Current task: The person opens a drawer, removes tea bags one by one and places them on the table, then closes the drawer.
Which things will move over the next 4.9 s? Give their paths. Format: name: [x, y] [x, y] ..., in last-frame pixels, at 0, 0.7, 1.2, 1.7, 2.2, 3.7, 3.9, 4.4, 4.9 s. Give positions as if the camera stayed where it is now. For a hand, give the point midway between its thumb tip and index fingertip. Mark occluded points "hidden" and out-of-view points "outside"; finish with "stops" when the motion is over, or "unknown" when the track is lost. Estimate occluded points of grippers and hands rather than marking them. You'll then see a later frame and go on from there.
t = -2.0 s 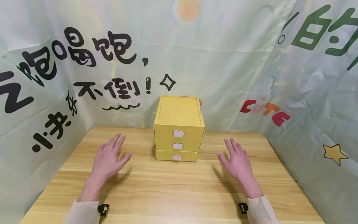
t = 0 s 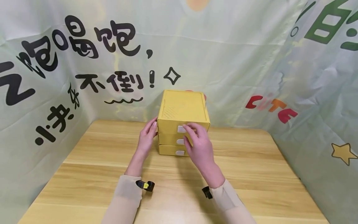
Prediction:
yellow drawer with white tab: [183, 127] [183, 127] [183, 127] [184, 129] [184, 131] [183, 139] [183, 141] stops
right hand: [187, 131] [185, 129] [185, 128] [185, 132] [185, 135] [184, 145] [184, 147] [185, 151] [186, 152]

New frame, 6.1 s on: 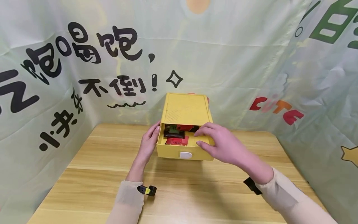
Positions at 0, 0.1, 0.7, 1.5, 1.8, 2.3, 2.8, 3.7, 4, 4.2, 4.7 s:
right hand: [199, 142] [198, 142] [192, 141] [184, 141] [182, 141] [181, 143] [179, 146] [180, 138] [182, 136] [185, 135] [191, 134]

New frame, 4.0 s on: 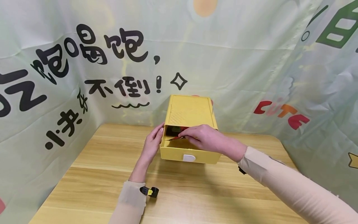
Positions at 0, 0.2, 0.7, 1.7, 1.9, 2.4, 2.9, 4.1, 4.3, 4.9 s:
red and black tea bag: [178, 138] [180, 138] [186, 138] [202, 137] [207, 137] [219, 138] [229, 137] [233, 136] [232, 136] [228, 139]
right hand: [186, 138] [189, 137] [195, 137] [211, 137] [216, 138] [227, 142] [237, 141] [241, 139] [240, 140] [235, 141]

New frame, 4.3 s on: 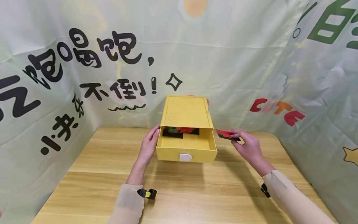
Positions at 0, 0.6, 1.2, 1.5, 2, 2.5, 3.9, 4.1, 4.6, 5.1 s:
red and black tea bag: [228, 135] [225, 137] [224, 140] [223, 140] [222, 138] [221, 136] [221, 139] stops
right hand: [236, 138] [232, 140] [230, 142] [230, 143] [228, 139] [226, 139] [225, 142] [225, 141] [226, 138] [227, 137]

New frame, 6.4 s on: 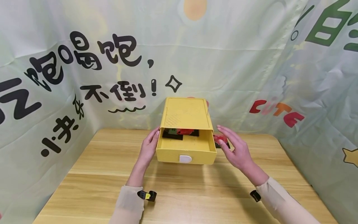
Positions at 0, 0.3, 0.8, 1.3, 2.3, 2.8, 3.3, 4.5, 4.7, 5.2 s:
green and black tea bag: [173, 133] [173, 133] [173, 133] [173, 133] [173, 133] [173, 133] [166, 134] [167, 136] stops
right hand: [222, 136] [220, 134] [210, 133] [199, 137] [181, 143] [176, 144] [173, 141] stops

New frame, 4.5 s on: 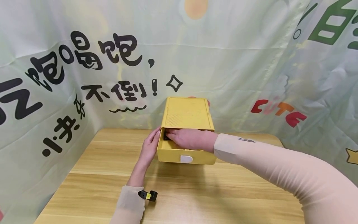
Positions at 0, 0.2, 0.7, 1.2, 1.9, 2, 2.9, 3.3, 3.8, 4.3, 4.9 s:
green and black tea bag: [168, 136] [168, 137] [168, 139] [169, 141] hidden hidden [173, 138] [173, 138] [174, 140] [177, 137] [189, 132]
right hand: [173, 137] [173, 138] [173, 138] [171, 142] [173, 141] [173, 140] [178, 138] [179, 138] [183, 140] [188, 140] [201, 139]

